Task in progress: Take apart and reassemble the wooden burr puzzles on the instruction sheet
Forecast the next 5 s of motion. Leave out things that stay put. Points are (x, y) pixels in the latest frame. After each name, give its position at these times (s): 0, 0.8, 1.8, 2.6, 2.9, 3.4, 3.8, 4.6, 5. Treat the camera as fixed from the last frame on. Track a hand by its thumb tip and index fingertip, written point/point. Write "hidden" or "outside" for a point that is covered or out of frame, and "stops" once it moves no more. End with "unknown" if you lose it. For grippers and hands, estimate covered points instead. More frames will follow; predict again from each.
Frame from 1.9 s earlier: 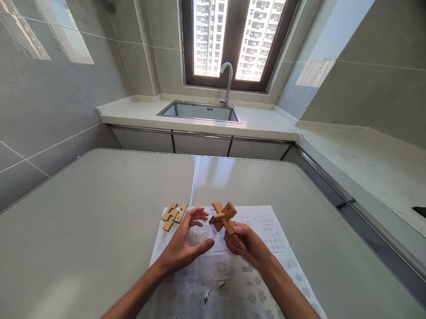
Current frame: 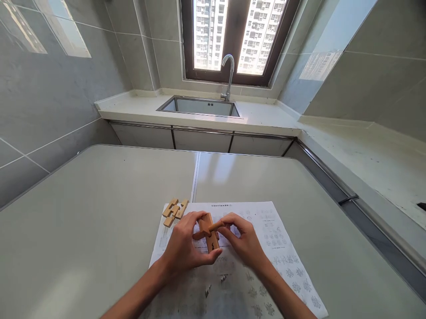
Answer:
dark wooden slat with open notch: (217, 226) (215, 220) (217, 213) (217, 219) hidden hidden hidden (222, 219) (222, 219)
dark wooden slat with long slot: (202, 234) (202, 224) (198, 211) (204, 215) (208, 218) (210, 217) stops
dark wooden slat marked 3: (210, 235) (210, 235) (191, 211) (200, 217) (204, 221) (209, 228) (213, 231) stops
left hand: (220, 249)/(209, 217) (219, 247)/(210, 216) (182, 202)/(208, 211) (190, 212)/(213, 216) (201, 223)/(216, 217) (212, 238)/(215, 212) (215, 246)/(216, 213) (218, 251)/(216, 213) (218, 252)/(215, 213)
right hand: (218, 226)/(216, 229) (220, 223)/(215, 223) (227, 214)/(226, 216) (225, 219)/(222, 218) (226, 221)/(222, 222) (220, 229)/(222, 235) (223, 223)/(225, 231) stops

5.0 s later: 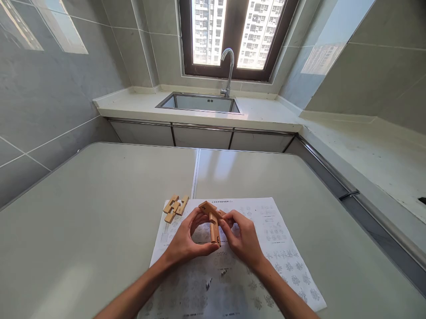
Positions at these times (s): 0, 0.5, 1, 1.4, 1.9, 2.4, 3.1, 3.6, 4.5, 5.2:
dark wooden slat with open notch: (223, 214) (223, 214) (223, 214) (223, 214) (223, 214) (223, 214) (223, 214) (223, 214) (220, 225) (214, 234)
dark wooden slat with long slot: (211, 211) (211, 211) (214, 207) (212, 208) (215, 213) (214, 213) (226, 201) (222, 205) (215, 213) (213, 221)
dark wooden slat marked 3: (214, 229) (214, 228) (208, 224) (207, 220) (210, 222) (209, 221) (213, 225) (215, 233) (216, 237) (212, 242)
left hand: (218, 247)/(215, 209) (218, 247)/(217, 211) (211, 225)/(216, 203) (210, 218)/(217, 213) (212, 222)/(213, 228) (213, 220)/(216, 224) (213, 228)/(212, 229) (215, 233)/(212, 238) (214, 232)/(213, 229) (217, 250)/(217, 224)
right hand: (221, 220)/(224, 227) (222, 219)/(224, 225) (224, 218)/(226, 225) (224, 220)/(224, 223) (223, 222)/(212, 208) (224, 221)/(212, 208) (234, 208)/(228, 209) (231, 210)/(226, 209) (229, 213)/(221, 211) (226, 215)/(221, 204)

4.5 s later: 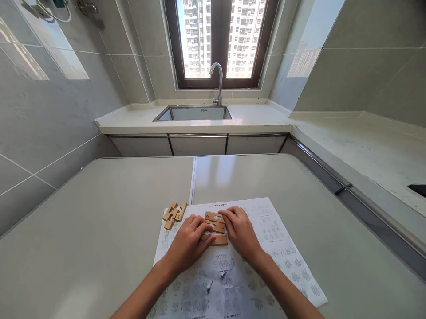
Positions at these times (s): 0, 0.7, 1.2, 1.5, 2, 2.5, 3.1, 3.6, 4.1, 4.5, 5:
dark wooden slat with open notch: (215, 227) (211, 236) (188, 245) (173, 245) (169, 235) stops
dark wooden slat with long slot: (214, 217) (212, 225) (189, 233) (176, 234) (173, 225) stops
dark wooden slat marked 3: (215, 240) (212, 245) (190, 253) (173, 254) (174, 248) stops
left hand: (212, 235)/(212, 233) (216, 253)/(214, 227) (196, 258)/(189, 234) (179, 261)/(174, 236) (162, 260)/(153, 228) (165, 250)/(160, 218) (160, 207)/(159, 203) (165, 208)/(165, 211) stops
right hand: (227, 216)/(218, 214) (223, 217)/(218, 207) (225, 219)/(219, 210) (224, 221)/(218, 214) (271, 269)/(263, 262) (277, 273)/(271, 268) (272, 271)/(269, 265) (273, 268)/(270, 263) stops

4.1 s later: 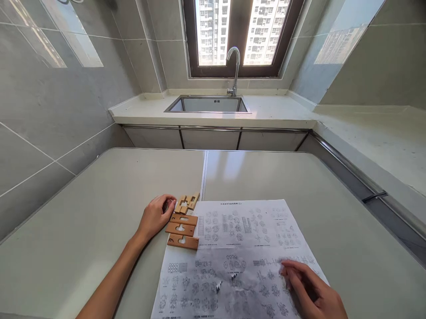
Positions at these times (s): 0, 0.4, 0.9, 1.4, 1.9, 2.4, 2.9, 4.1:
pale notched wooden block: (180, 204) (180, 204) (180, 204) (180, 204) (180, 204) (180, 204) (188, 199) (220, 216)
pale notched wooden block: (185, 206) (185, 206) (185, 206) (185, 206) (185, 206) (185, 206) (192, 201) (223, 219)
pale notched wooden block: (194, 201) (194, 201) (194, 201) (194, 201) (194, 201) (194, 201) (196, 197) (227, 216)
left hand: (175, 201)/(175, 203) (176, 201)/(176, 203) (176, 201)/(176, 203) (177, 202)/(176, 203) (177, 202)/(176, 203) (179, 202)/(179, 198) (202, 206)/(200, 193) (230, 219)/(226, 213)

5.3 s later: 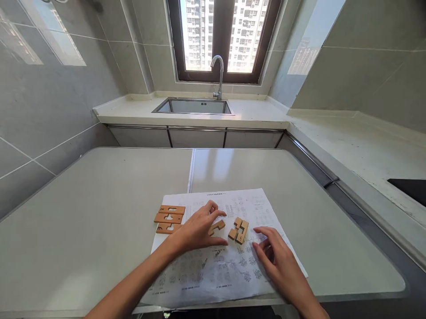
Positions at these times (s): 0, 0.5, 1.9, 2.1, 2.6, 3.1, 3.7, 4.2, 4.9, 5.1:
pale notched wooden block: (217, 227) (219, 223) (227, 209) (227, 209) (227, 209) (227, 209) hidden hidden hidden hidden
pale notched wooden block: (235, 229) (235, 229) (234, 227) (234, 226) (234, 211) (223, 203) (219, 207) (225, 208) (225, 204) (226, 205)
pale notched wooden block: (243, 232) (241, 232) (241, 195) (240, 196) (244, 193) (238, 195) (233, 195) (229, 198) (228, 206) (228, 206)
left hand: (226, 247)/(227, 218) (221, 224)/(214, 228) (240, 239)/(231, 228) (235, 234)/(231, 230) (231, 211)/(232, 210) (221, 198)/(225, 210) (222, 205)/(230, 205) (233, 213)/(235, 211) (232, 211)/(227, 199) (232, 212)/(228, 201)
right hand: (256, 244)/(253, 234) (238, 240)/(239, 220) (233, 200)/(240, 188) (233, 200)/(238, 192) (239, 192)/(242, 194) (240, 193)/(236, 201) (238, 195)/(231, 200) (237, 198)/(227, 198) (233, 207)/(233, 206) (233, 207)/(234, 205)

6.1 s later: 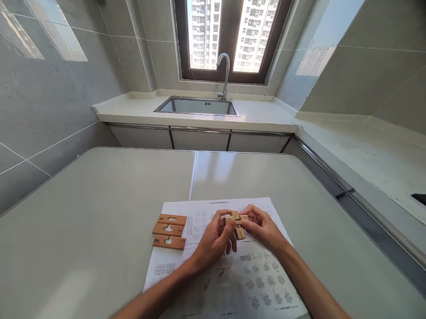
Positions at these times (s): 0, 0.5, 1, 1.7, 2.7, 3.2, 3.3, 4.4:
pale notched wooden block: (238, 225) (238, 227) (238, 226) (236, 225) (236, 225) (236, 226) (236, 225) (226, 212)
pale notched wooden block: (236, 219) (236, 221) (235, 220) (232, 219) (233, 219) (232, 220) (233, 219) (221, 204)
left hand: (236, 221)/(236, 218) (237, 223)/(237, 219) (248, 242)/(237, 217) (247, 240)/(235, 219) (246, 239)/(236, 219) (247, 240)/(236, 219) (247, 240)/(236, 219) (234, 220)/(221, 201)
right hand: (243, 222)/(242, 219) (241, 220)/(241, 222) (241, 219)/(240, 222) (240, 218)/(239, 220) (240, 220)/(237, 219) (240, 220)/(237, 220) (239, 220)/(236, 219) (238, 214)/(238, 214)

